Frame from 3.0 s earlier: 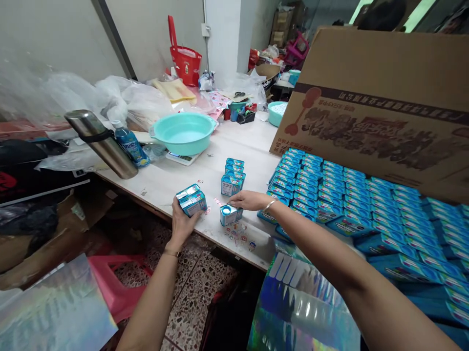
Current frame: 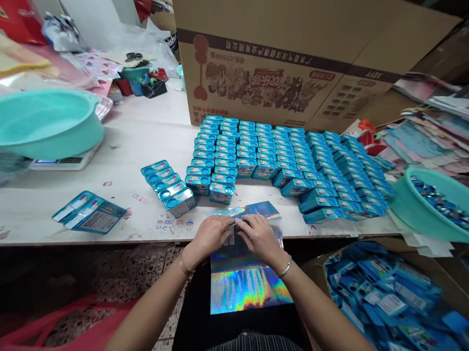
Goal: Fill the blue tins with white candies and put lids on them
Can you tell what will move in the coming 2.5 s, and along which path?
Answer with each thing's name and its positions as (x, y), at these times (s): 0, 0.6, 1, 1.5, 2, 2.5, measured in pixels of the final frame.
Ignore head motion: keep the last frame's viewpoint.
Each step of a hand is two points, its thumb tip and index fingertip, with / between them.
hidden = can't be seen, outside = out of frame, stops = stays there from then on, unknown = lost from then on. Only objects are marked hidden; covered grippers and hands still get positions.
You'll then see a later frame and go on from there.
left hand: (230, 232)/(236, 223) (232, 232)/(237, 227) (233, 230)/(238, 226) (234, 230)/(237, 225) (234, 244)/(238, 225) (229, 239)/(239, 227)
right hand: (240, 232)/(233, 221) (240, 238)/(232, 225) (241, 239)/(234, 224) (245, 244)/(239, 229) (250, 240)/(244, 227) (244, 235)/(238, 231)

